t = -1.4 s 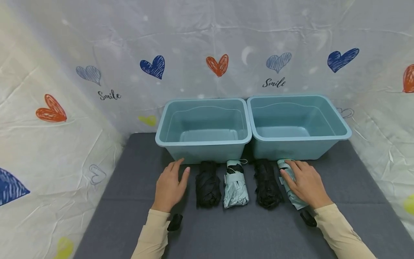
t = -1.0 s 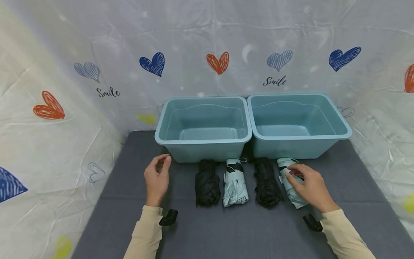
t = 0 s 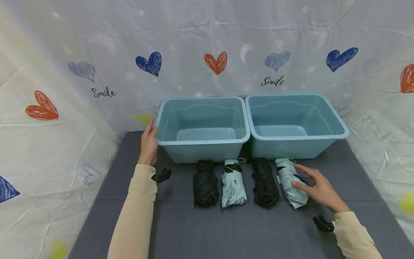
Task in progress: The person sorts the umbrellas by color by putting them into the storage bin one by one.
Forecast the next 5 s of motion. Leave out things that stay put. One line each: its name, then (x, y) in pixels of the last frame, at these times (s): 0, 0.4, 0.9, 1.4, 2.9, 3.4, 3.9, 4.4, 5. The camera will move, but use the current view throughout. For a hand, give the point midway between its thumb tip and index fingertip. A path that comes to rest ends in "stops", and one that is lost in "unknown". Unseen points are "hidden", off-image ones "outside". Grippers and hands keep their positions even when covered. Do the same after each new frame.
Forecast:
light blue folded umbrella: (291, 183) (291, 183) (288, 182) (288, 182) (273, 112) (265, 116) (261, 122) stops
right hand: (278, 172) (276, 173) (265, 175) (267, 174) (256, 106) (247, 112) (241, 120) stops

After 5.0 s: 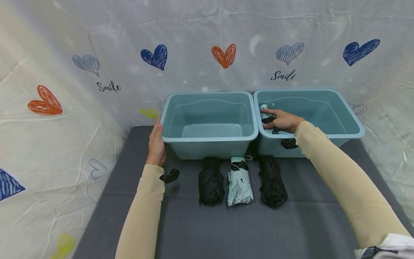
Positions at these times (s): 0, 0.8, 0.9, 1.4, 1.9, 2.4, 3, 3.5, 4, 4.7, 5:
black folded umbrella: (272, 182) (272, 182) (272, 182) (272, 182) (272, 182) (272, 182) (272, 182) (265, 181) (272, 177) (247, 164) (221, 137)
right hand: (248, 118) (249, 115) (250, 113) (257, 110) (269, 139) (265, 166) (252, 170) (243, 170) (252, 169) (229, 158) (203, 133)

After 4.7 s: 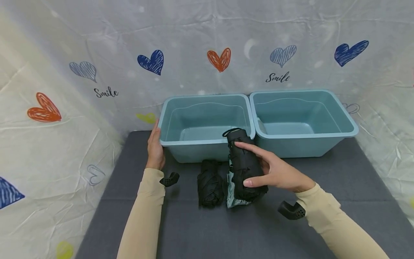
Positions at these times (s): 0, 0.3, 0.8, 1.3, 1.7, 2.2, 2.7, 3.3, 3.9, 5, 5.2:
black folded umbrella: (245, 165) (219, 139) (194, 120) (188, 119) (185, 122) (181, 124) (177, 125) (178, 128) (186, 133) stops
right hand: (227, 160) (201, 135) (178, 112) (172, 112) (168, 117) (164, 120) (163, 124) (165, 127) (165, 121) (195, 124) (206, 132)

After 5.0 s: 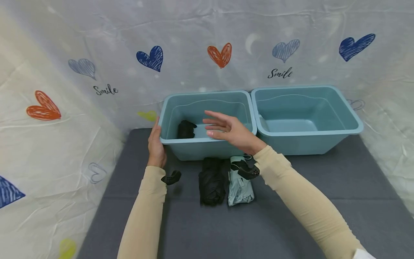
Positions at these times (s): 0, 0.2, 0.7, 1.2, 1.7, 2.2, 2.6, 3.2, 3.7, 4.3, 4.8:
light blue folded umbrella: (240, 183) (240, 183) (240, 183) (240, 183) (238, 182) (237, 183) (245, 182) (263, 176) (283, 128) (287, 109) (281, 115)
right hand: (195, 122) (206, 129) (229, 155) (227, 170) (220, 174) (217, 177) (225, 174) (241, 165) (264, 120) (269, 101) (262, 110)

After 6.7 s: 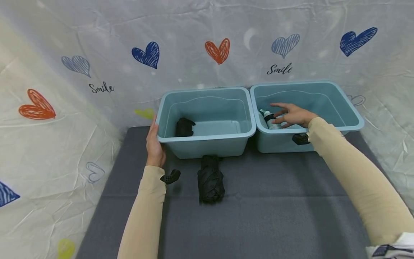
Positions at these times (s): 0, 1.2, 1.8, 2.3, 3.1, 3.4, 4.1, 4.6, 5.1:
black folded umbrella: (211, 181) (211, 181) (211, 181) (209, 181) (209, 186) (211, 190) (202, 126) (197, 111) (195, 118)
right hand: (257, 113) (233, 143) (197, 167) (189, 172) (189, 179) (191, 180) (183, 117) (181, 103) (178, 114)

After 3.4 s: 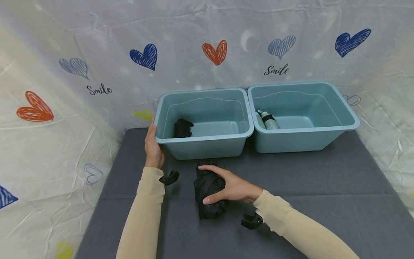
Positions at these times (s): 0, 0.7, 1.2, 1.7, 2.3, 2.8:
black folded umbrella: (210, 190) (200, 127) (195, 112) (194, 119) (191, 122) (188, 125)
right hand: (189, 181) (181, 118) (179, 104) (176, 115) (176, 123) (174, 125)

